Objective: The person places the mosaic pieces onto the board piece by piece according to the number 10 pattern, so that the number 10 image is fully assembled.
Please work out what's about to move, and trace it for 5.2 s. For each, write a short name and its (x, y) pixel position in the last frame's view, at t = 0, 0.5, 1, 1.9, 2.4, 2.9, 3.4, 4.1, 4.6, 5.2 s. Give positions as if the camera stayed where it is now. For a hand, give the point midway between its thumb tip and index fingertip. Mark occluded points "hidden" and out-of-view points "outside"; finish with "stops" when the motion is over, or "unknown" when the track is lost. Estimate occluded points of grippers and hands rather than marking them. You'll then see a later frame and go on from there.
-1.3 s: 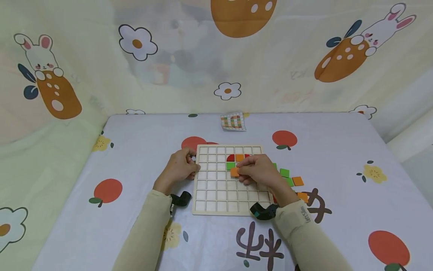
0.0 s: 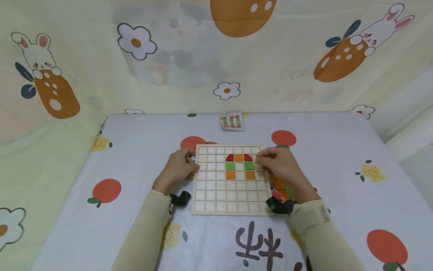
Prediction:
green square tile: (272, 166) (272, 166) (271, 165) (258, 177) (253, 182) stops
right hand: (261, 158) (280, 163) (278, 162) (265, 173) (261, 176) (258, 179) (262, 176) (288, 172) (286, 173) (280, 167)

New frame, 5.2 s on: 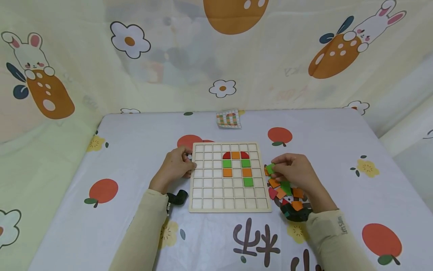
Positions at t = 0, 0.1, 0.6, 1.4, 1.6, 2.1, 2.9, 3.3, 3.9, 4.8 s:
green square tile: (271, 169) (267, 170) (244, 177) (228, 181) stops
orange square tile: (270, 171) (270, 171) (270, 171) (270, 171) (270, 171) (270, 171) (269, 171) (268, 170) (268, 170) (248, 184)
right hand: (277, 164) (272, 165) (252, 172) (237, 176) (236, 177) (237, 176) (277, 167) (276, 166) (274, 166) (256, 178)

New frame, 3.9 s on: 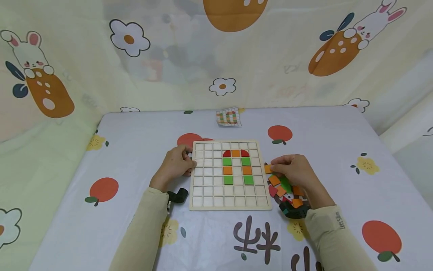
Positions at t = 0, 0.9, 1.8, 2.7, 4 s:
orange square tile: (268, 169) (248, 182) (239, 189) stops
red quarter-circle tile: (273, 191) hidden hidden hidden (260, 189)
right hand: (274, 164) (256, 177) (247, 184) (269, 178) (266, 184)

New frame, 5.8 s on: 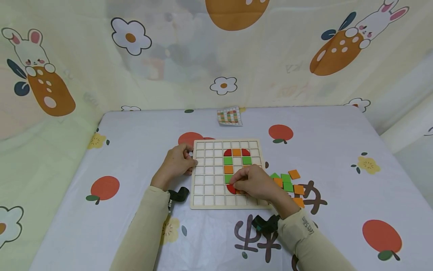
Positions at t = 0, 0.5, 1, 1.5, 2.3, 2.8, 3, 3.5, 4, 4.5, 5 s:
red quarter-circle tile: (287, 204) (287, 204) (287, 204) (288, 203) (280, 196) (264, 187) (258, 187) (251, 188) stops
right hand: (239, 183) (239, 183) (266, 177) (292, 198) (285, 195) (271, 184) (265, 183) (259, 182) (258, 183) (258, 183) (283, 167)

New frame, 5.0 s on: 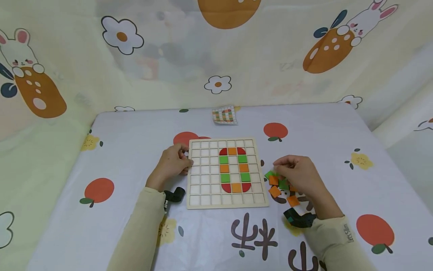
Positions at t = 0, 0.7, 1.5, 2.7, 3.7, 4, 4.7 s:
orange square tile: (287, 171) (285, 171) (281, 172) (203, 151) (195, 153) stops
right hand: (279, 165) (291, 172) (285, 170) (210, 147) (205, 149) (204, 149) (259, 157)

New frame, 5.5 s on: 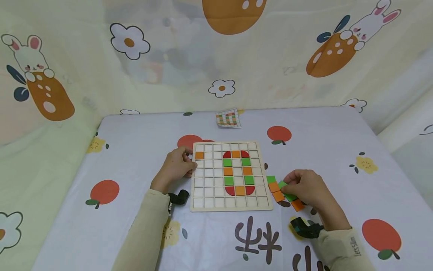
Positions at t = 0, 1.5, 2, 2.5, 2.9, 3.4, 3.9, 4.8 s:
green square tile: (283, 186) (226, 158) (212, 153) (209, 155) stops
right hand: (288, 185) (235, 154) (220, 149) (217, 150) (217, 150) (235, 145) (278, 168) (279, 187)

